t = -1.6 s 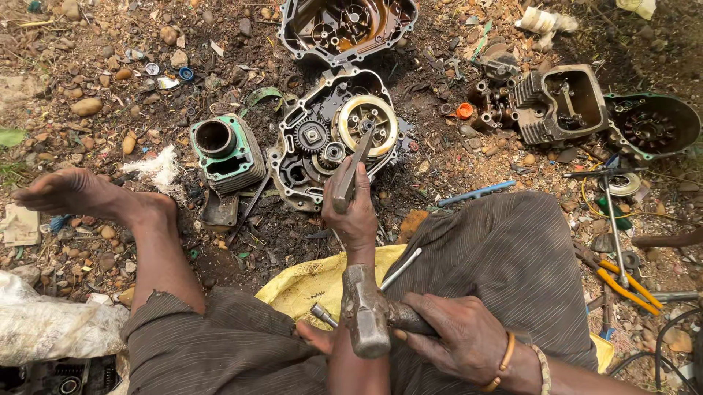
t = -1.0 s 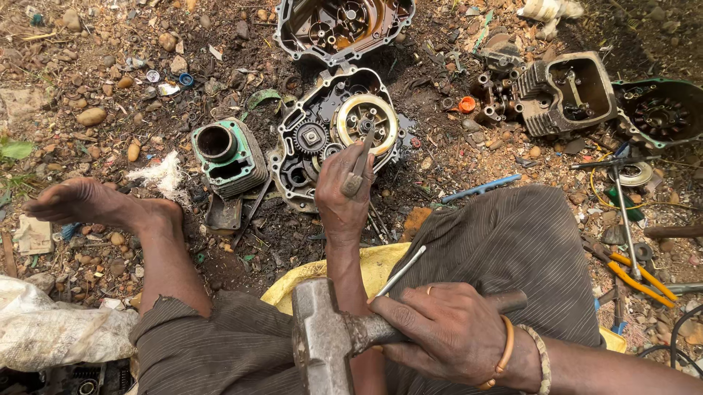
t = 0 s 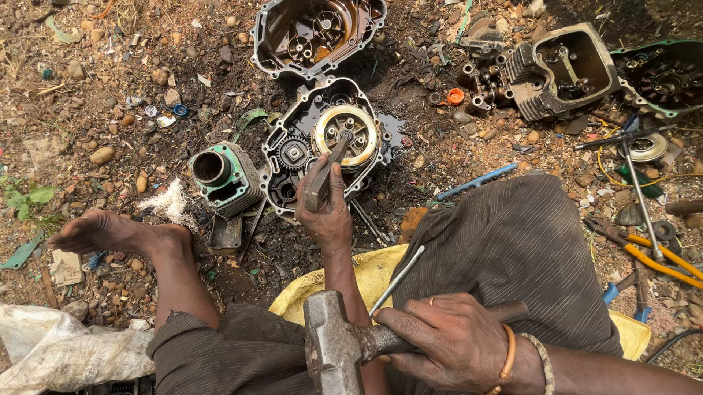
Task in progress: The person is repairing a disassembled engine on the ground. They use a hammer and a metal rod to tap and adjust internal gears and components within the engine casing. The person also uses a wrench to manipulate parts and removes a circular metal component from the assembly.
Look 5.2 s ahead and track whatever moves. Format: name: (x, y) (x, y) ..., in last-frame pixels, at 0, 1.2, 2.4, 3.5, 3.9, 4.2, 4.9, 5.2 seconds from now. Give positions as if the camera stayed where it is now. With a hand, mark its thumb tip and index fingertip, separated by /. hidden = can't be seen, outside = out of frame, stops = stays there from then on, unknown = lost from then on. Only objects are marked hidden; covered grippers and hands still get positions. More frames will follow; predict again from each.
steel hammer: (373, 341) (366, 340) (380, 315) (399, 264) (449, 249) (394, 238) (408, 321) (398, 234)
flat metal chisel: (327, 172) (336, 181) (342, 179) (354, 190) (351, 172) (347, 165) (341, 176) (341, 172)
left hand: (335, 173)/(328, 162) (344, 175)/(333, 165) (350, 175)/(338, 166) (361, 165)/(352, 150) (358, 164)/(345, 157) (353, 153)/(350, 159) (343, 163)/(344, 169) (343, 159)/(349, 170)
right hand: (395, 361)/(381, 310) (388, 328)/(369, 279) (386, 303)/(382, 272) (404, 289)/(413, 270) (428, 271)/(430, 260) (393, 259)/(408, 239) (431, 331)/(429, 298) (401, 265)/(413, 240)

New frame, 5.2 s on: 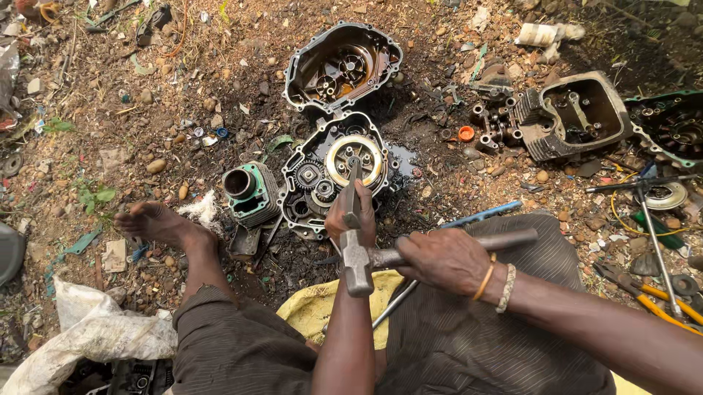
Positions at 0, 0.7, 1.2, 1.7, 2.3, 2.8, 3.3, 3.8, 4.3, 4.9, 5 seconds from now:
steel hammer: (398, 256) (475, 262) (495, 212) (489, 204) (493, 196) (492, 212) (485, 207) (571, 219) (571, 218) (565, 207) (565, 207)
flat metal chisel: (354, 194) (385, 184) (403, 173) (402, 164) (380, 159) (345, 172) (346, 161) (344, 167) (327, 185) (339, 310) (326, 311)
left hand: (356, 183)/(362, 193) (394, 176)/(380, 159) (425, 179)/(446, 157) (424, 159)/(434, 145) (405, 149)/(408, 143) (341, 176)/(347, 167) (348, 175)/(347, 166) (354, 176)/(342, 170) (354, 172)/(340, 171) (367, 297)/(361, 293) (363, 295)/(356, 285)
right hand: (397, 286)/(411, 263) (471, 275)/(475, 264) (511, 191)/(488, 213) (502, 179)/(483, 201) (503, 180)/(488, 205) (497, 187)/(485, 209) (487, 184)/(478, 203) (569, 201)/(531, 205) (574, 217)/(583, 200) (364, 152)/(365, 141) (366, 158)/(372, 147)

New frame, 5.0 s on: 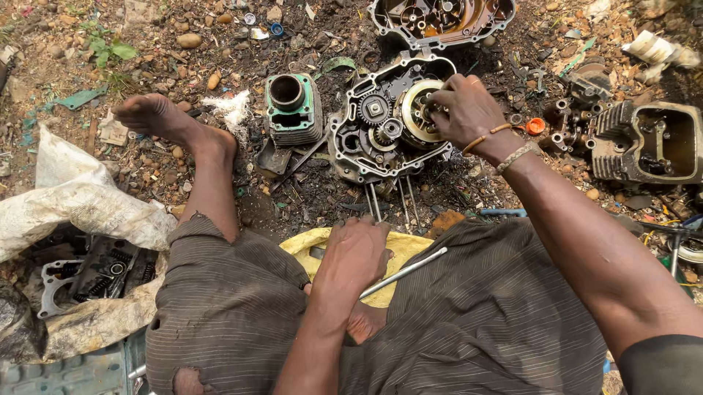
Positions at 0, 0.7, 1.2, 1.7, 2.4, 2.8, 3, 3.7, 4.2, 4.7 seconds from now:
small metal nut: (431, 110) (442, 108) (440, 107) (445, 108) (452, 117) hidden hidden hidden hidden hidden
small metal washer: hidden hidden hidden hidden (433, 109) (433, 109) (433, 109) (433, 109) (433, 109) (392, 98)
left hand: (382, 254)/(377, 242) (365, 258)/(368, 252) (363, 259)/(370, 252) (358, 260)/(364, 254) (361, 260)/(367, 255) (380, 244)/(380, 251) (374, 247)/(375, 252) (391, 175)/(388, 169) (419, 109)/(414, 115) (422, 119)/(408, 117)
right hand: (430, 117)/(440, 107) (444, 110)/(455, 98) (461, 118)/(439, 91) (446, 100)/(454, 100) (447, 114)/(456, 123) (446, 83)/(447, 91) (293, 138)/(300, 118) (509, 133)/(504, 137) (477, 133)/(473, 136) (473, 147)/(469, 149)

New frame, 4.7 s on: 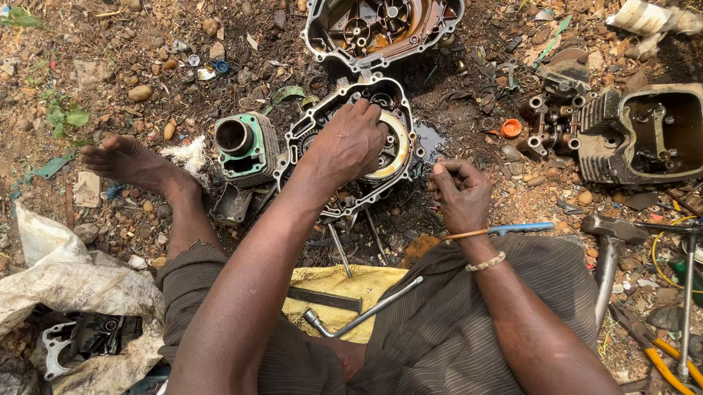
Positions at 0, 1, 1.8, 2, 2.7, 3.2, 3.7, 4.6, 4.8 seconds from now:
round clutch hub with plate stack: (380, 145) (380, 145) (380, 145) (376, 138) (384, 136) (382, 136) (387, 136) (394, 138) (386, 136)
small metal washer: (323, 142) (195, 141) hidden hidden hidden hidden hidden hidden hidden
left hand: (377, 143)/(363, 142) (198, 162)/(174, 138) (278, 282)/(268, 253) (312, 310)/(299, 289) (301, 313)/(300, 286) (304, 329)/(305, 299) (313, 313)/(306, 289) (311, 302)/(296, 286) (297, 291)/(287, 273)
right hand: (436, 165)/(434, 166) (442, 162)/(438, 165) (385, 183)/(403, 97) (379, 185)/(356, 98) (399, 178)/(363, 112) (387, 190)/(371, 96) (395, 177)/(366, 116) (403, 174)/(370, 116) (391, 179)/(360, 113)

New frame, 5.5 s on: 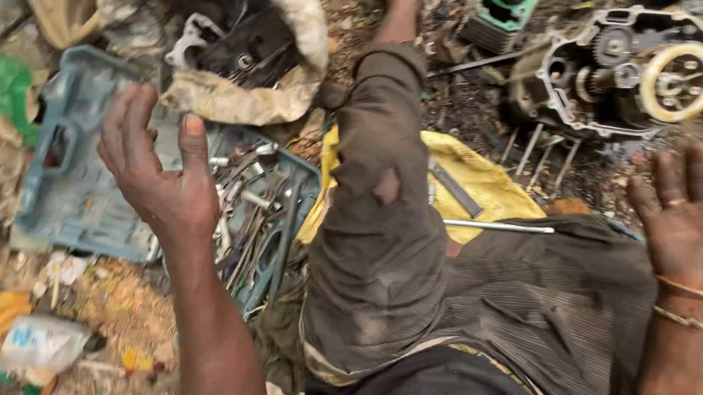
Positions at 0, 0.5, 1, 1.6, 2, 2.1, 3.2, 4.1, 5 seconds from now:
flat metal chisel: (455, 189) (455, 189) (455, 189) (444, 177) (436, 194) (437, 195) (512, 126) (527, 150) (552, 156)
round clutch hub with plate stack: (673, 83) (673, 83) (673, 83) (673, 83) (673, 83) (673, 83) (673, 83) (651, 101) outside
dirty olive rag: (280, 335) (240, 374) (227, 338) (235, 291) hidden hidden hidden hidden hidden
left hand: (200, 129)/(161, 112) (299, 336)/(275, 330) (215, 382)/(217, 364) (193, 295)/(182, 290) (476, 174)/(465, 167) (470, 173)/(458, 170) (530, 129)/(511, 140) (529, 135)/(503, 161) (552, 137)/(526, 163)
right hand: outside/(696, 143) (531, 225)/(410, 204) (222, 394)/(201, 372) (433, 196)/(442, 189) (444, 208)/(454, 205) (444, 210)/(456, 209) (583, 191)/(563, 186) (605, 146)/(637, 58) (680, 152)/outside

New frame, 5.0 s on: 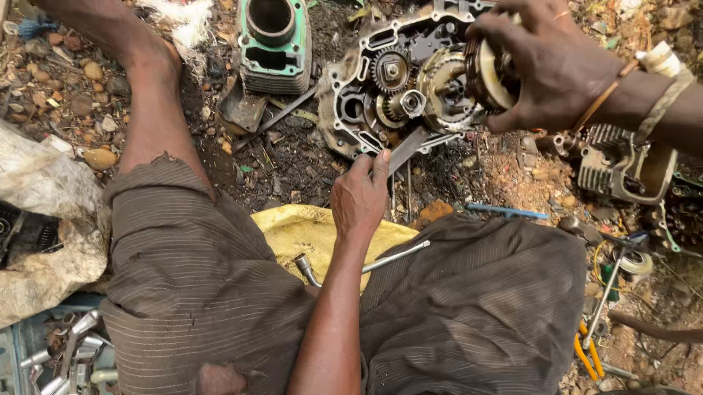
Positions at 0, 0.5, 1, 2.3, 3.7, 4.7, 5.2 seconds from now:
flat metal chisel: (401, 154) (379, 147) (370, 153) (396, 154) (408, 154) (413, 151) (384, 141)
round clutch hub with plate stack: (497, 72) (616, 147) (555, 180) hidden hidden hidden hidden
round metal pressure plate with posts: (450, 90) (450, 90) (450, 90) (446, 91) (453, 92) (464, 87) (671, 219)
left hand: (384, 155)/(376, 183) (374, 155)/(361, 182) (371, 158)/(359, 184) (383, 156)/(371, 187) (394, 156)/(387, 181) (394, 157)/(388, 184) (374, 147)/(359, 172)
right hand: (486, 139)/(471, 43) (577, 193)/(624, 119) (523, 206)/(560, 144) (429, 149)/(424, 48) (452, 137)/(441, 61) (480, 117)/(462, 73) (702, 239)/(687, 182)

